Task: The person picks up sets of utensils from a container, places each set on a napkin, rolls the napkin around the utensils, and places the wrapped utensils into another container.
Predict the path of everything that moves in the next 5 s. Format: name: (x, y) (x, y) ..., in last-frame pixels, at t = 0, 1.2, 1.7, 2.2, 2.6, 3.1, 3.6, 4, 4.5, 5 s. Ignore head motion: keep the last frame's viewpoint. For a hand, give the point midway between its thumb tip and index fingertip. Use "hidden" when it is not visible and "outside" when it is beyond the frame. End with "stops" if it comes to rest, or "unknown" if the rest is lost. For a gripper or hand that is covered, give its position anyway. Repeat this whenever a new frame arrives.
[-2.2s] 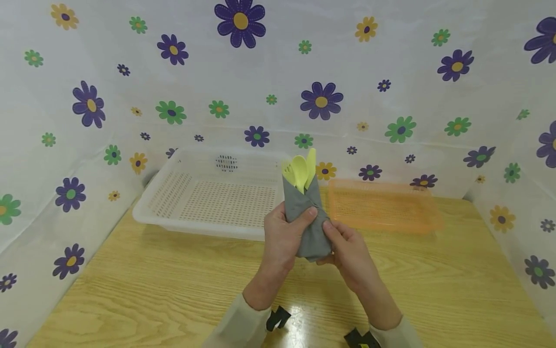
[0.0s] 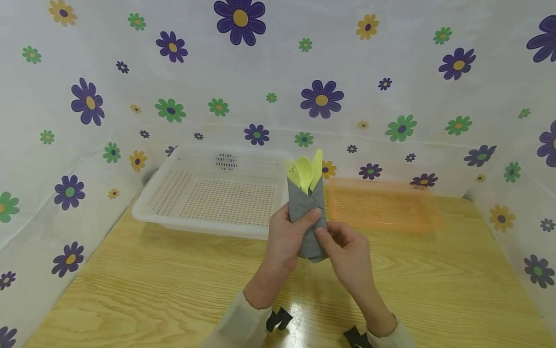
gray napkin roll with yellow utensils: (307, 208) (320, 204) (314, 206) (310, 207) (311, 207) (308, 206) (305, 205) (308, 206) (307, 204) (305, 202)
right hand: (307, 225) (319, 218) (314, 221) (309, 224) (311, 224) (313, 226) (296, 244) (297, 245) (296, 243) (302, 243)

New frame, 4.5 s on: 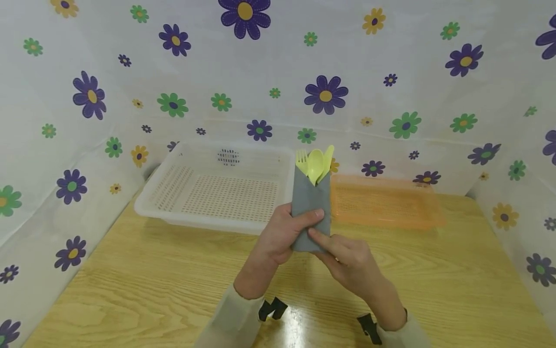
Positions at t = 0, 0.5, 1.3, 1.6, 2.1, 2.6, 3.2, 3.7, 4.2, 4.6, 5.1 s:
gray napkin roll with yellow utensils: (311, 201) (309, 199) (310, 197) (314, 197) (313, 197) (302, 192) (303, 193) (312, 200) stops
left hand: (310, 209) (309, 206) (311, 204) (314, 206) (311, 204) (302, 199) (303, 200) (311, 208) (309, 210) stops
right hand: (300, 240) (305, 240) (307, 237) (310, 238) (316, 235) (307, 227) (303, 228) (311, 227) stops

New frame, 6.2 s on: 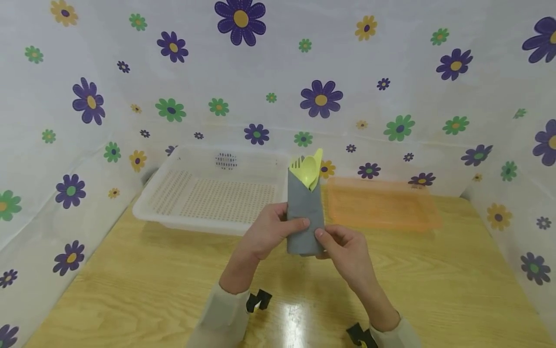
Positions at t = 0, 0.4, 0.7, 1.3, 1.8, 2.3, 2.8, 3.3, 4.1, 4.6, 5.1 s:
gray napkin roll with yellow utensils: (305, 205) (295, 202) (287, 200) (262, 175) (266, 189) (267, 194) (266, 198) (266, 201) stops
left hand: (299, 215) (289, 212) (280, 208) (257, 185) (254, 196) (254, 205) (253, 209) (249, 202) (253, 215) stops
right hand: (305, 228) (300, 230) (291, 228) (277, 218) (271, 216) stops

